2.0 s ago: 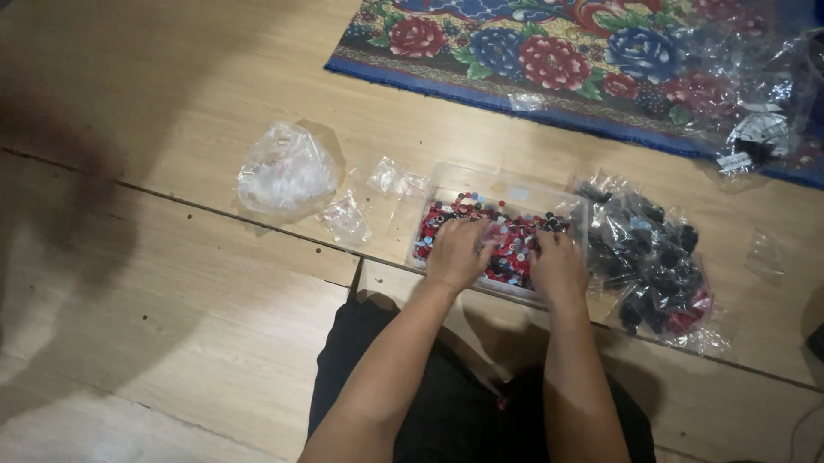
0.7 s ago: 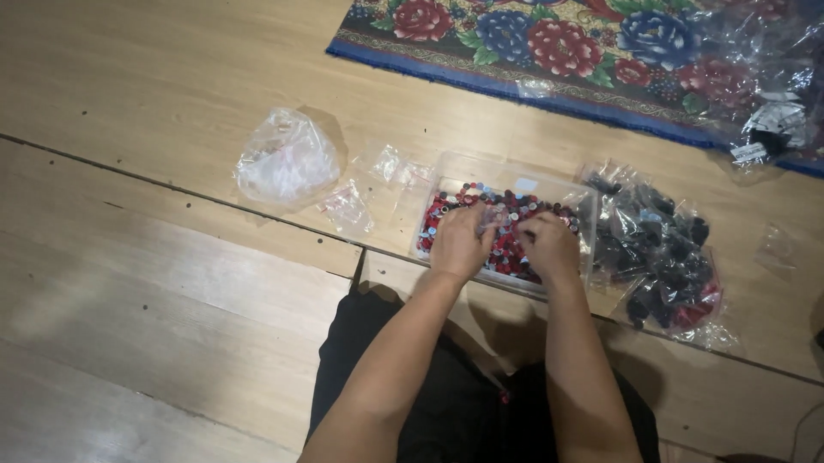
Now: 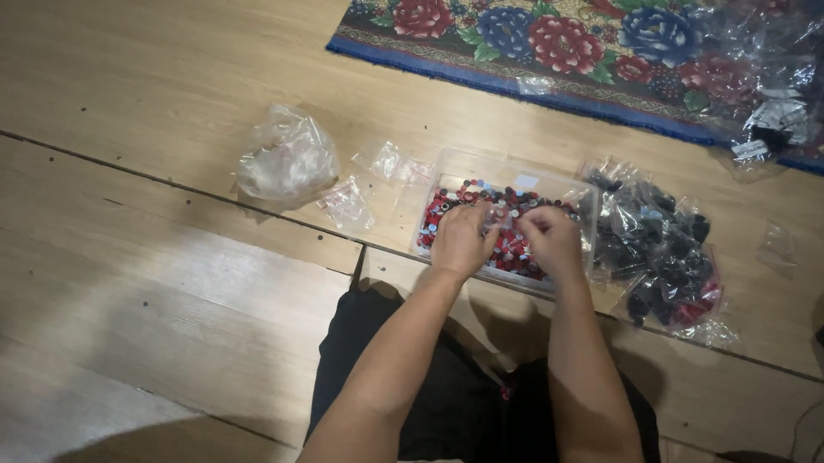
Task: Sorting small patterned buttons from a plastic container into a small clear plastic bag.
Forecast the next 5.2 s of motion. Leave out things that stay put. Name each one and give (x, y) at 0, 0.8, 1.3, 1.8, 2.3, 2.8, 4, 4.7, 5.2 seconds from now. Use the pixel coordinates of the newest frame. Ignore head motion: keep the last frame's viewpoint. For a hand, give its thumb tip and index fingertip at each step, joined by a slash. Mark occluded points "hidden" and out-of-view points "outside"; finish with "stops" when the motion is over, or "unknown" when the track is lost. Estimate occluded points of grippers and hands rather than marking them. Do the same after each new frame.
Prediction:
right hand: (520, 226)/(521, 222) (524, 229)/(515, 222) (547, 231)/(544, 215) (525, 236)/(523, 239) (519, 215)/(515, 212) (522, 214)/(522, 213) (518, 238)/(510, 231) (515, 241)/(509, 237) (514, 221)/(508, 212)

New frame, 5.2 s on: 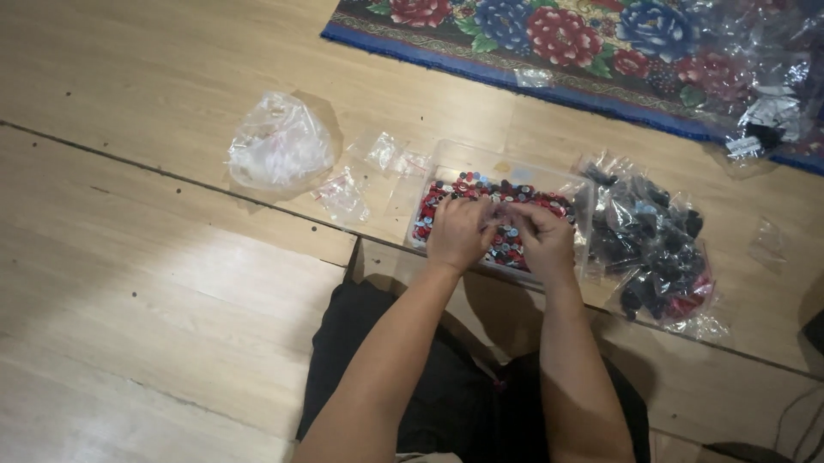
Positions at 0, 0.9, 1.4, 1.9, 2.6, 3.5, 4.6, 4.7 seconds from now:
right hand: (513, 217)/(507, 208) (529, 213)/(527, 210) (517, 211)/(514, 207) (519, 207)/(512, 206) (540, 216)/(536, 215) (528, 229)/(525, 231) (528, 225)/(526, 218) (530, 225)/(528, 218)

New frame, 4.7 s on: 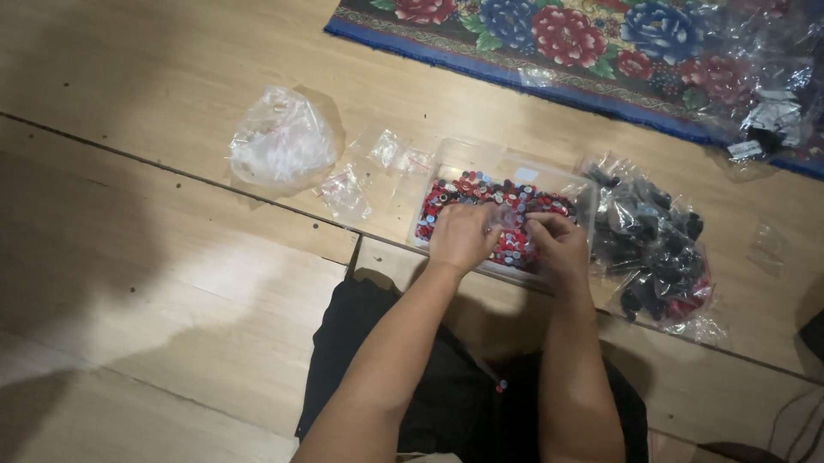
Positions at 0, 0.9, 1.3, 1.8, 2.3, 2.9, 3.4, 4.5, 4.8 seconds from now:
small clear plastic bag: (503, 217) (496, 209) (497, 216) (493, 220) (490, 207) stops
left hand: (497, 229)/(493, 218) (497, 224)/(489, 211) (495, 226)/(490, 212) (489, 232)/(487, 211) (492, 218)/(484, 202) (495, 225)/(485, 216) (488, 218)/(479, 201) (491, 218)/(482, 209) (489, 223)/(485, 208)
right hand: (532, 227)/(530, 220) (528, 221)/(521, 220) (527, 227)/(524, 216) (523, 230)/(529, 223) (505, 218)/(501, 210) (523, 201)/(520, 197) (489, 239)/(490, 238) (519, 219)/(515, 216) (503, 213)/(499, 204)

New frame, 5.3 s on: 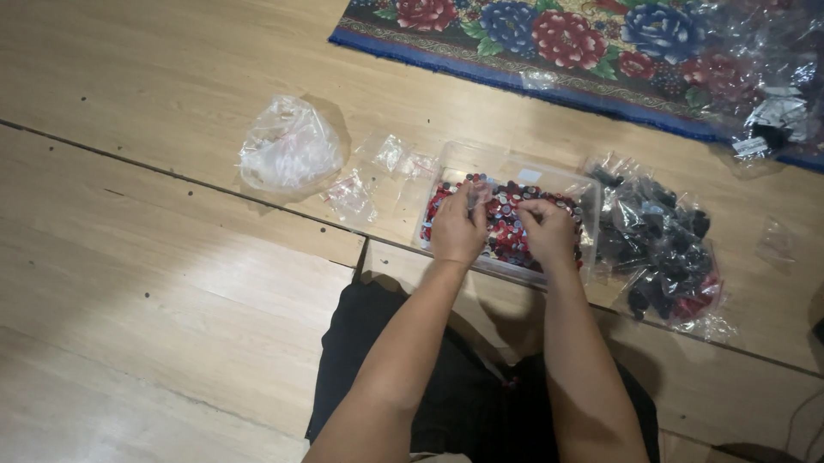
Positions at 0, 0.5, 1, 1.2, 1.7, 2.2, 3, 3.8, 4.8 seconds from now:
small clear plastic bag: (479, 194) (483, 201) (493, 204) (492, 205) (492, 207) (491, 205) (492, 206) (497, 219) (511, 228)
left hand: (480, 205)/(469, 186) (486, 211)/(475, 191) (490, 216)/(479, 200) (489, 216)/(479, 199) (490, 220)/(481, 200) (491, 219)/(481, 200) (491, 221)/(481, 204) (497, 234)/(490, 219) (503, 233)/(507, 220)
right hand: (520, 215)/(518, 207) (505, 230)/(493, 225) (512, 234)/(500, 228) (514, 236)/(502, 228) (528, 208)/(523, 204) (515, 231)/(509, 226) (509, 229)/(504, 223) (506, 222)/(500, 219) (521, 237)/(518, 235)

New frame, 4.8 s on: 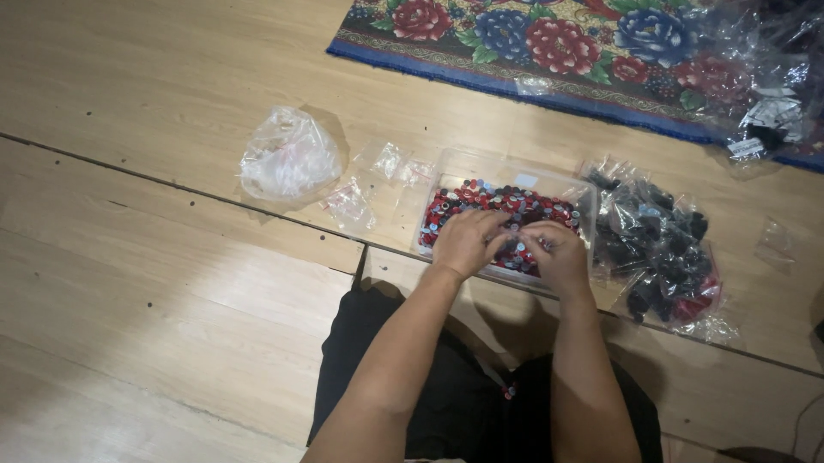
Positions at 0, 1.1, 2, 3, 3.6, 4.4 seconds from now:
small clear plastic bag: (511, 230) (504, 240) (603, 217) hidden hidden hidden
small clear plastic bag: hidden hidden hidden (502, 217) (536, 246) (512, 238)
left hand: (504, 235)/(508, 222) (499, 238)/(497, 238) (490, 238)/(491, 230) (496, 228)/(499, 195) (526, 252)/(535, 241) (520, 250)/(515, 234)
right hand: (522, 239)/(519, 237) (508, 244)/(508, 244) (580, 229)/(592, 212) (547, 227)/(546, 214) (543, 238)/(543, 226) (520, 242)/(520, 236)

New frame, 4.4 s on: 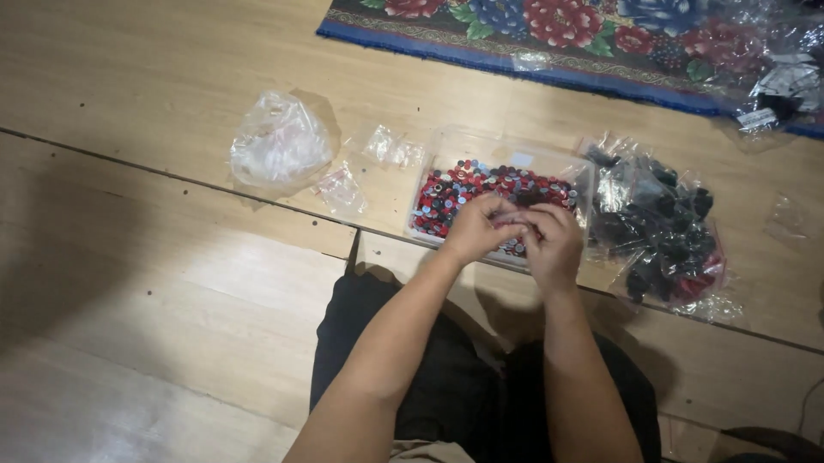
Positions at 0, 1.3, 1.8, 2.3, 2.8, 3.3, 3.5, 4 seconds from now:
small clear plastic bag: (512, 220) (508, 219) (482, 199) (477, 199) (480, 200) (484, 204) stops
left hand: (520, 232)/(515, 215) (510, 232)/(522, 201) (486, 215)/(479, 181) (479, 207)/(473, 196) (483, 212)/(478, 198) (488, 219)/(484, 200) (491, 213)/(484, 197) (491, 212)/(483, 197)
right hand: (521, 224)/(520, 217) (511, 223)/(509, 226) (523, 223)/(516, 196) (519, 223)/(511, 212) (517, 211)/(515, 197) (490, 205)/(484, 195) (514, 209)/(507, 202) (518, 216)/(517, 214)

